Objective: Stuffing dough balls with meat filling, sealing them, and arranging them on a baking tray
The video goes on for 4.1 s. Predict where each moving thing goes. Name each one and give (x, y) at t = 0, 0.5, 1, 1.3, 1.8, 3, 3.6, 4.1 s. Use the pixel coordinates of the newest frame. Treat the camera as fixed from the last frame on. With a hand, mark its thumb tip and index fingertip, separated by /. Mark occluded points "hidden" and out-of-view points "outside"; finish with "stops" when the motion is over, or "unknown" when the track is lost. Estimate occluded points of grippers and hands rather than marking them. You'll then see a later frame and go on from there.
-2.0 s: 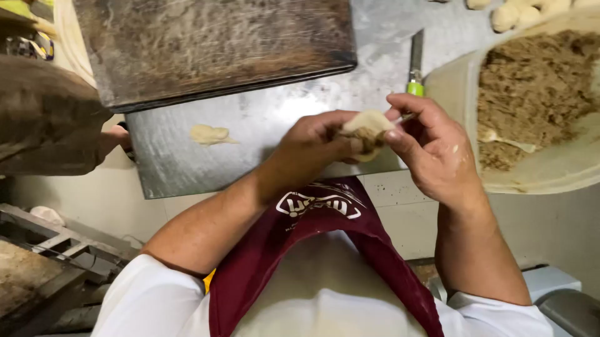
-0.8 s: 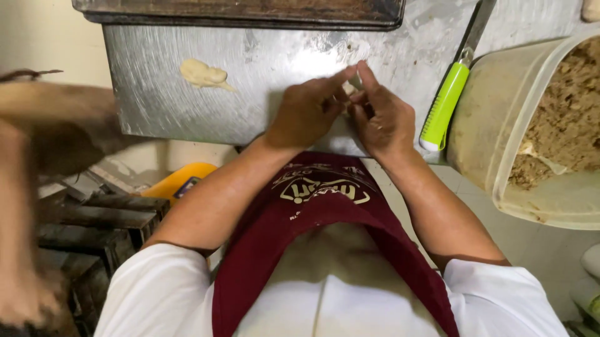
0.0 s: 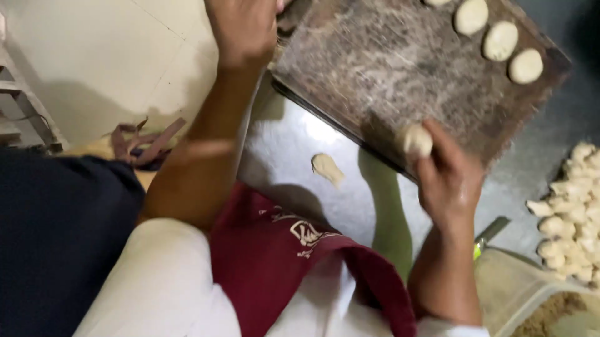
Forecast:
dough piece: (416, 141) hidden hidden hidden hidden hidden (358, 12) (358, 12)
dough piece: (327, 168) (318, 164) (385, 235) (382, 218) (397, 236) (444, 264) outside outside
left hand: outside/(253, 13) (282, 72)/(274, 78) (379, 238)/(400, 233) (378, 263)/(398, 243) (390, 245)/(400, 230) (458, 252)/(449, 253) (568, 323)/(546, 321) outside
right hand: (422, 151)/(429, 121) (314, 179)/(312, 156) (401, 248)/(399, 236) (447, 241)/(441, 226) (464, 289)/(471, 286) outside outside outside

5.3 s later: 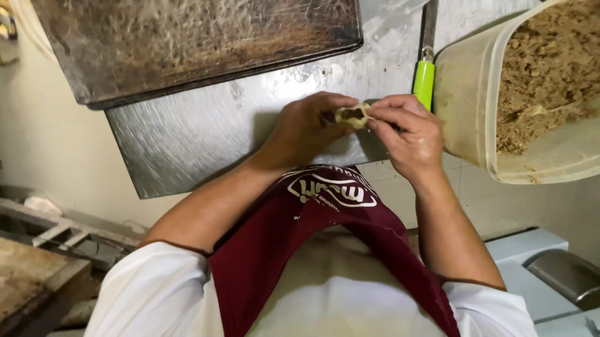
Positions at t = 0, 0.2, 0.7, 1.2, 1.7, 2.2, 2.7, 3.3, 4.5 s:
plastic tub of meat filling: (530, 94) (530, 94) (530, 94) (530, 94) (530, 94) (530, 94) (569, 90) (596, 97) outside
dough piece: (353, 115) (347, 116) (349, 107) (346, 129) outside outside stops
small dough lump: hidden hidden hidden hidden hidden hidden hidden (549, 5) (496, 11)
left hand: (353, 131)/(357, 103) (349, 122)/(351, 112) (352, 126)/(353, 88) (195, 68)/(188, 44) (100, 87)/(91, 70) (323, 114)/(336, 82) (575, 109)/(539, 22) (525, 0)/outside (275, 22)/outside
right hand: (367, 119)/(368, 112) (362, 118)/(357, 116) (358, 121)/(357, 82) (355, 137)/(349, 122) outside outside outside outside unknown

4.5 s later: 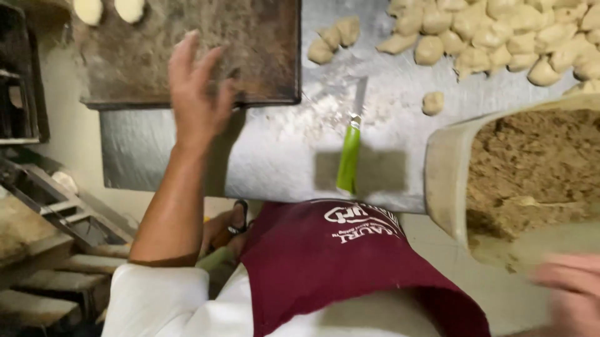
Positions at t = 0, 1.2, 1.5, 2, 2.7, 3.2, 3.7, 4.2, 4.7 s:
metal fork: (553, 203) (553, 203) (553, 203) hidden hidden (520, 195) (484, 176) (540, 199) (539, 204)
dark baking tray: (187, 47) (212, 48) (221, 57) stops
dough piece: (347, 30) (347, 30) (377, 6) (347, 155) (356, 166) (358, 167) (364, 167) (490, 171) (479, 194)
left hand: (227, 73)/(218, 46) (94, 57)/(93, 40) (112, 66)/(101, 46) (326, 177)/(346, 165) (348, 167)/(360, 145) (351, 173)/(352, 158) (361, 174)/(358, 167) (486, 155)/(492, 158) (473, 194)/(489, 178)

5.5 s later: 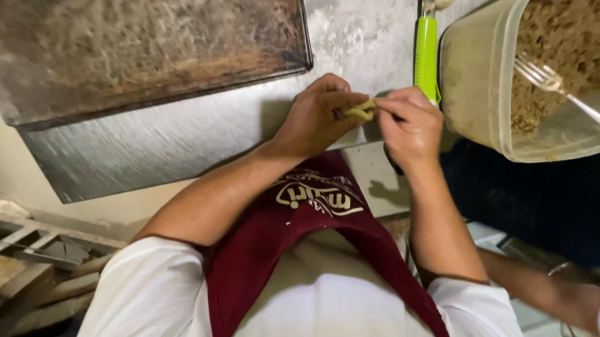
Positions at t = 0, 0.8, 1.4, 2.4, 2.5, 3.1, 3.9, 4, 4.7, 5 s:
metal fork: (561, 91) (561, 91) (561, 91) (561, 91) (561, 91) (561, 91) (561, 91) (561, 91) (580, 81) (486, 93)
dough piece: (361, 110) (365, 112) outside stops
dough piece: outside outside outside (451, 67) (421, 52) (350, 106) (311, 121) (345, 99) (353, 98) (358, 114)
dough piece: hidden hidden hidden hidden hidden (563, 91) outside stops
left hand: (362, 122)/(365, 101) (321, 105)/(319, 80) (43, 90)/(33, 77) (426, 12)/outside (424, 43)/(421, 23) (366, 104)/(352, 105) (295, 131)/(306, 122) (323, 123)/(330, 116) (364, 111)/(359, 103) (362, 127)/(360, 121)
right hand: (377, 106)/(375, 104) (372, 123)/(371, 105) outside (506, 105)/(509, 64) (420, 77)/(430, 58) (568, 106)/outside (300, 71)/(314, 25) (368, 42)/(373, 1) outside (499, 113)/(498, 131)

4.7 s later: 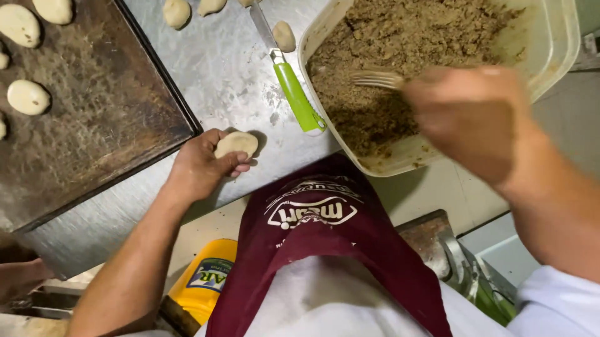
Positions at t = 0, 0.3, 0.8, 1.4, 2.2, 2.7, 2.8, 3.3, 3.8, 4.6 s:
metal fork: (398, 83) (353, 107) (426, 107) (437, 61) (435, 80) stops
dough piece: (236, 145) (244, 158) (270, 119) (396, 47) (257, 138) (231, 150) (244, 148) (260, 148) (264, 147) (52, 70)
left hand: (245, 155)/(241, 148) (243, 170)/(245, 164) (264, 117)/(265, 128) (392, 35)/(392, 43) (226, 149)/(243, 122) (228, 177)/(212, 130) (238, 164)/(226, 139) (257, 153)/(259, 143) (185, 176)/(177, 155) (65, 189)/(63, 183)
right hand: (446, 101)/(437, 88) (365, 124)/(377, 140) (441, 127)/(434, 109) (465, 88)/(455, 79) (269, 129)/(276, 116) (237, 158)/(232, 140) (249, 153)/(244, 142) (265, 148)/(248, 130) (261, 158)/(260, 138) (320, 42)/outside

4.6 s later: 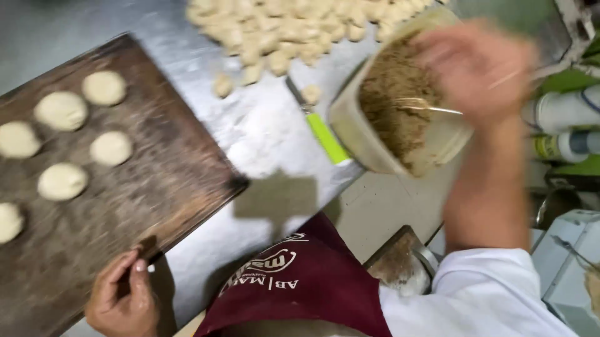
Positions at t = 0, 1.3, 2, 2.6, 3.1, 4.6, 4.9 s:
metal fork: (433, 109) (433, 109) (433, 109) (433, 109) (424, 97) (433, 122) (438, 115)
round dough bun: hidden (398, 133) (151, 119) stops
dough piece: (222, 85) (222, 85) (235, 77) (275, 133) (302, 171) (320, 132) (388, 105)
left hand: (135, 260)/(132, 254) (148, 248)/(145, 238) (129, 239)/(129, 228) (303, 207)/(306, 187) (299, 175)/(283, 166) (327, 135)/(321, 123) (406, 99)/(390, 95)
right hand: (437, 75)/(426, 44) (406, 141)/(384, 109) (239, 80)/(235, 75) (286, 154)/(282, 147) (432, 101)/(434, 94) (441, 134)/(434, 129) (443, 131)/(442, 125)

